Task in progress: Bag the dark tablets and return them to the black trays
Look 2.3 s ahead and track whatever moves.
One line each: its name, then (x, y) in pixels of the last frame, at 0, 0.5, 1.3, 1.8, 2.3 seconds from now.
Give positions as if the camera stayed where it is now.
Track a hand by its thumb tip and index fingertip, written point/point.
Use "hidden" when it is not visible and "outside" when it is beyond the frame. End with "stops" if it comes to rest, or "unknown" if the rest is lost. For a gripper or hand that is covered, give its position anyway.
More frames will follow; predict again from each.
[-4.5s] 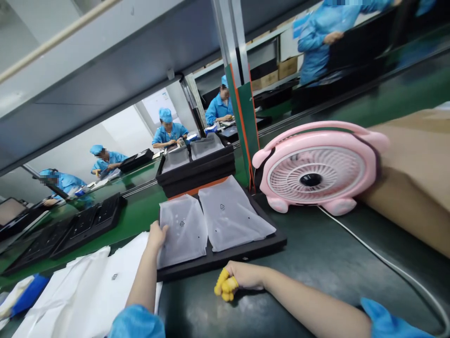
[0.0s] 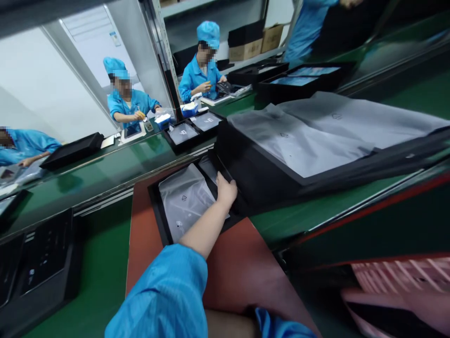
black foam tray: hidden (319, 141) (322, 126) stops
stack of black foam trays: hidden (297, 174) (296, 158) stops
black foam tray with bagged tablets: (193, 197) (193, 197) (208, 191) (196, 201) (149, 224)

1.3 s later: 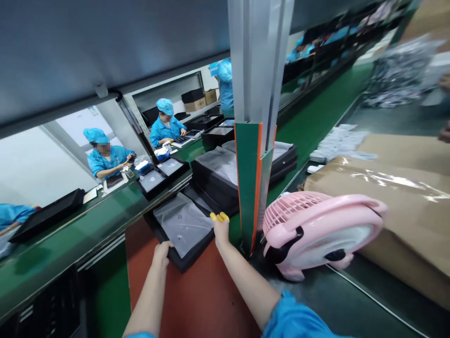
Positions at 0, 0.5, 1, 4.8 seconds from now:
black foam tray with bagged tablets: (187, 218) (180, 228) (147, 256) hidden
left hand: (171, 244)/(171, 243) (148, 256)/(148, 253) (96, 300)/(95, 295) unknown
right hand: (211, 213)/(219, 211) (214, 207)/(221, 207) (215, 220)/(213, 223) unknown

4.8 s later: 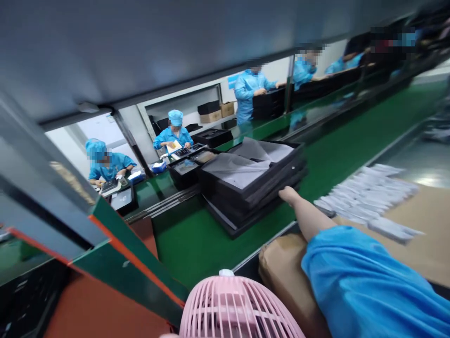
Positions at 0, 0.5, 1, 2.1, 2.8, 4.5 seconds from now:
dark tablet: hidden (3, 310) (4, 316) outside outside (103, 337)

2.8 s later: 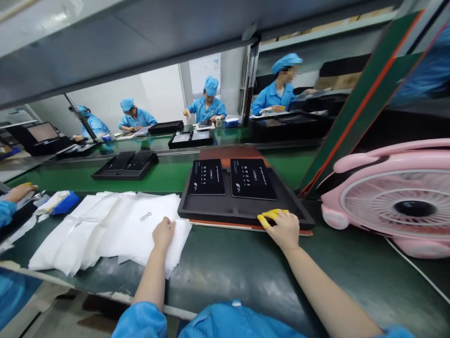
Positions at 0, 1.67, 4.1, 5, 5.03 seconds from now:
dark tablet: (252, 178) (256, 174) (260, 252) (297, 252) (300, 252)
translucent plastic bag: (151, 230) (204, 238) (271, 251) (307, 251) (310, 252)
left hand: (172, 223)/(169, 226) (231, 246)/(232, 246) (297, 257)/(288, 238) (242, 220)/(234, 216) (245, 221)/(236, 216)
right hand: (261, 216)/(264, 218) (243, 147)/(250, 148) (273, 249)/(265, 250) (325, 206)/(304, 174) (303, 211)/(284, 176)

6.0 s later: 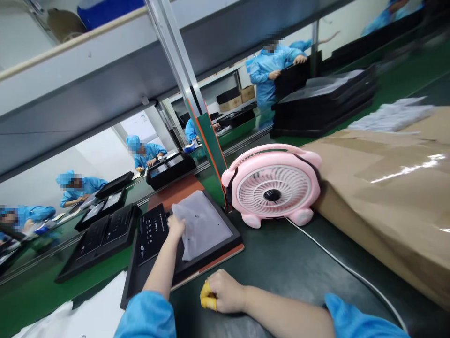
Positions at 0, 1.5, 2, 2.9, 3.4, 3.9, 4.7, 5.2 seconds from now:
dark tablet: (153, 232) (156, 233) (151, 232) (214, 258) (211, 271) (187, 325) outside (163, 310)
translucent plastic bag: (102, 310) (84, 336) (92, 315) outside outside outside outside (152, 334)
left hand: (184, 217)/(179, 210) (116, 306)/(119, 313) (111, 306)/(116, 311) (167, 314)/(162, 333) (196, 329)/(190, 327) (124, 311)/(124, 322) (191, 307)/(188, 326) (146, 300)/(146, 292)
right hand: (203, 301)/(200, 306) (149, 222)/(149, 215) (125, 215)/(136, 207) (238, 254)/(244, 241) (235, 274)/(239, 262) (215, 325)/(221, 320) (175, 308)/(184, 314) (185, 307)/(179, 286)

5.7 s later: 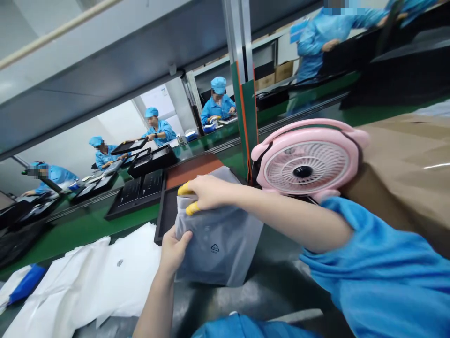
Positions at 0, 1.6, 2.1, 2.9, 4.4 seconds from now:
black foam tray: (137, 193) (140, 190) (184, 189) (201, 199) (200, 205)
dark tablet: (214, 239) (187, 203) hidden hidden hidden
translucent plastic bag: (214, 239) (187, 203) hidden hidden hidden
dark tablet: (151, 183) (149, 178) (193, 176) (216, 181) (215, 180)
left hand: (194, 231)/(191, 229) (159, 185)/(158, 188) (221, 182)/(218, 185) (151, 223)/(152, 227) (151, 246)/(152, 251)
right hand: (182, 186)/(184, 177) (213, 228)/(208, 227) (212, 231)/(207, 230) (249, 205)/(256, 194) (195, 154)/(204, 154)

